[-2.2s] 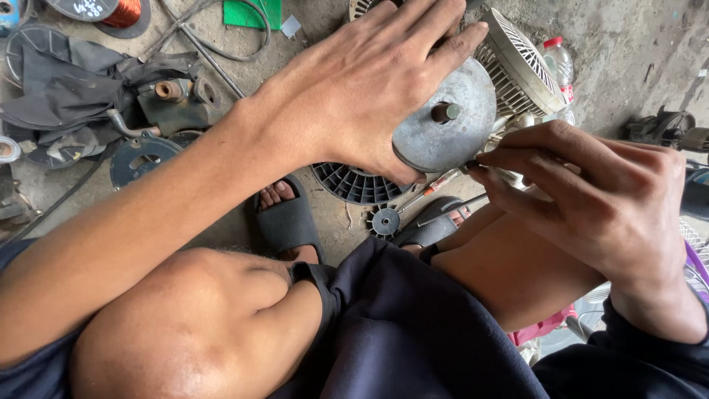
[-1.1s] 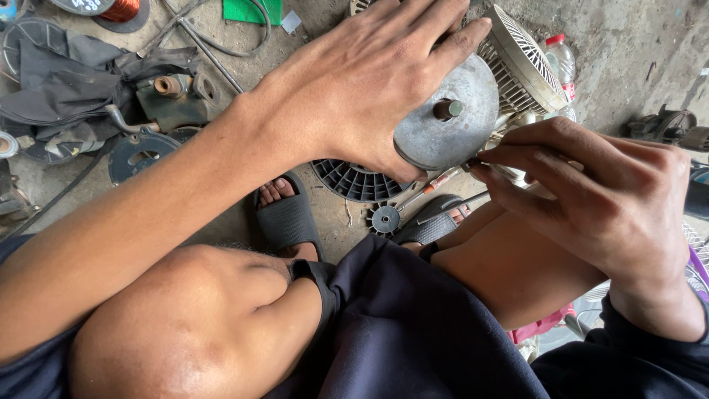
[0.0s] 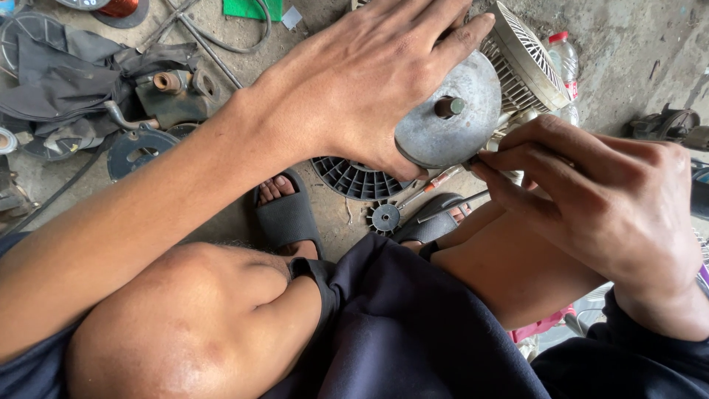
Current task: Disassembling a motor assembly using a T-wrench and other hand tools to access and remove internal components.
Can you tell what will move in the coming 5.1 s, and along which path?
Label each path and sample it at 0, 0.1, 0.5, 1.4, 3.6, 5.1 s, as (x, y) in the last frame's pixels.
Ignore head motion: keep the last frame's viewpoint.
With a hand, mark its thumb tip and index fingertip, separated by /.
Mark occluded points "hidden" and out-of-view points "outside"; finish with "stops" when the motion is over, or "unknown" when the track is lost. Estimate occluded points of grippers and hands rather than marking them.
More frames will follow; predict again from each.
motor assembly with round metal disc: (448, 111) (447, 111) (444, 110) (434, 113) (535, 101) (472, 122)
left hand: (418, 175)/(479, 7) (418, 173)/(477, 9) (409, 165)/(473, 8) (339, 180)/outside unknown
right hand: (489, 160)/(509, 161) (488, 163)/(505, 153) (476, 161)/(491, 136) (531, 150)/(554, 166) (556, 146)/(576, 80) (467, 159)/(516, 57)

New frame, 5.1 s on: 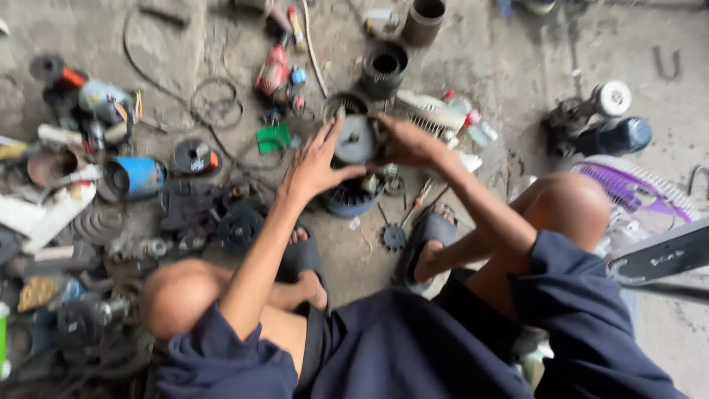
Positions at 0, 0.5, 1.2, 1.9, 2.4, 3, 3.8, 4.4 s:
left hand: (363, 165)/(338, 109) (349, 163)/(333, 132) (363, 176)/(331, 116) (342, 179)/(344, 119) (343, 175)/(343, 114) (343, 175)/(346, 115) stops
right hand: (370, 167)/(367, 109) (386, 170)/(387, 137) (375, 220)/(382, 215) (420, 120)/(425, 113) (393, 127)/(399, 118) (380, 143)/(381, 133) (390, 142)/(384, 137) (389, 142)/(383, 139)

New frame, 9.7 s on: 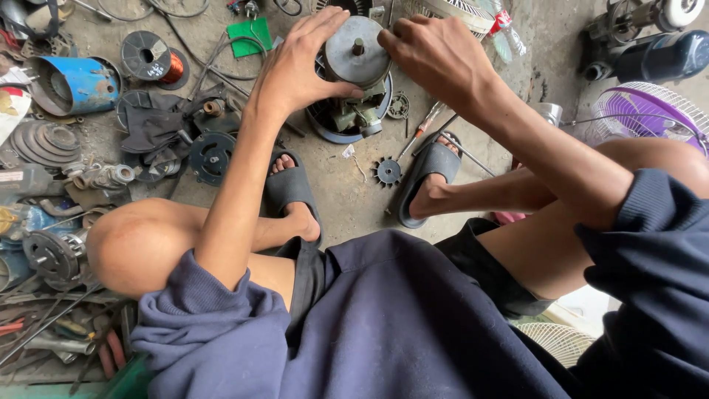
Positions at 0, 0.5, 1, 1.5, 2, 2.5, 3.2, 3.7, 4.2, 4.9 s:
left hand: (356, 95)/(345, 11) (357, 95)/(344, 12) (358, 98)/(346, 13) (358, 100)/(348, 13) (356, 100)/(347, 13) (354, 99)/(344, 13) (352, 94)/(314, 60) (341, 82)/(328, 77) stops
right hand: (408, 37)/(394, 28) (415, 42)/(404, 37) (415, 41)/(404, 32) (421, 41)/(403, 32) (418, 42)/(391, 32) (405, 47)/(391, 32) (418, 46)/(392, 38) (418, 46)/(393, 35) (413, 46)/(402, 42) (401, 55)/(408, 49)

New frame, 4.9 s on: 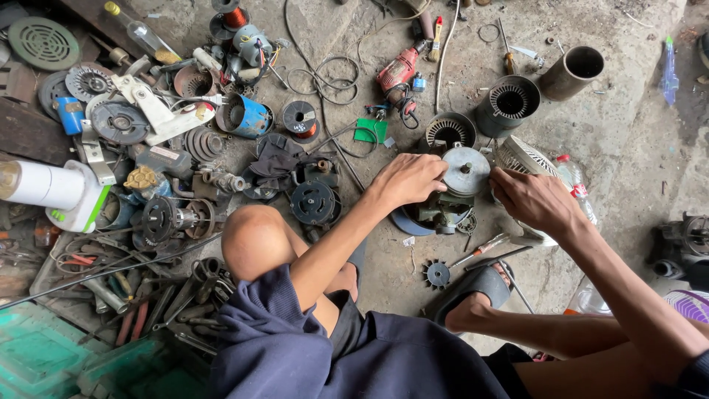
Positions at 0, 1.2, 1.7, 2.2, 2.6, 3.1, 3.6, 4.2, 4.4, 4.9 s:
left hand: (439, 185)/(433, 176) (430, 178)/(436, 181) (436, 179)/(433, 182) (432, 178)/(431, 182) (429, 175)/(438, 177) (440, 183)/(433, 181) (437, 178)/(434, 181) stops

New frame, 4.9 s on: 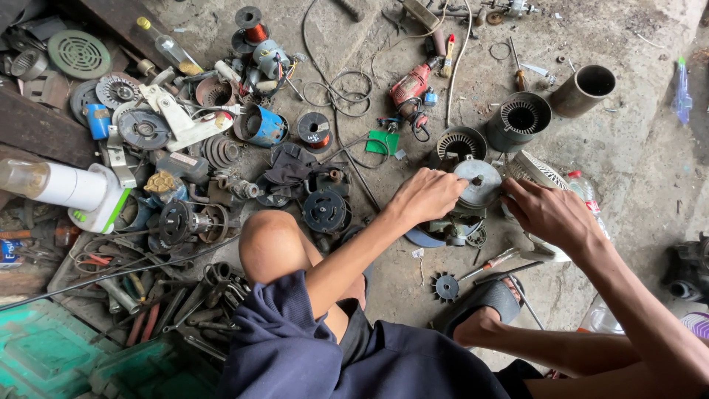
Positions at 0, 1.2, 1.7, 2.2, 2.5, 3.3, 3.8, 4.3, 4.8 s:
left hand: (448, 190)/(447, 191) (442, 189)/(448, 191) (441, 190)/(449, 192) (443, 189)/(443, 194) (447, 189)/(442, 196) (444, 191)/(445, 195) (440, 191)/(448, 191) (446, 189)/(447, 192) (466, 224)/(453, 171)
right hand: (507, 198)/(511, 187) (513, 197)/(512, 181) (517, 202)/(505, 180) (511, 194)/(512, 182) (510, 195)/(509, 181) (510, 197)/(508, 184) (512, 195)/(513, 188) (518, 194)/(517, 184) (559, 220)/(553, 218)

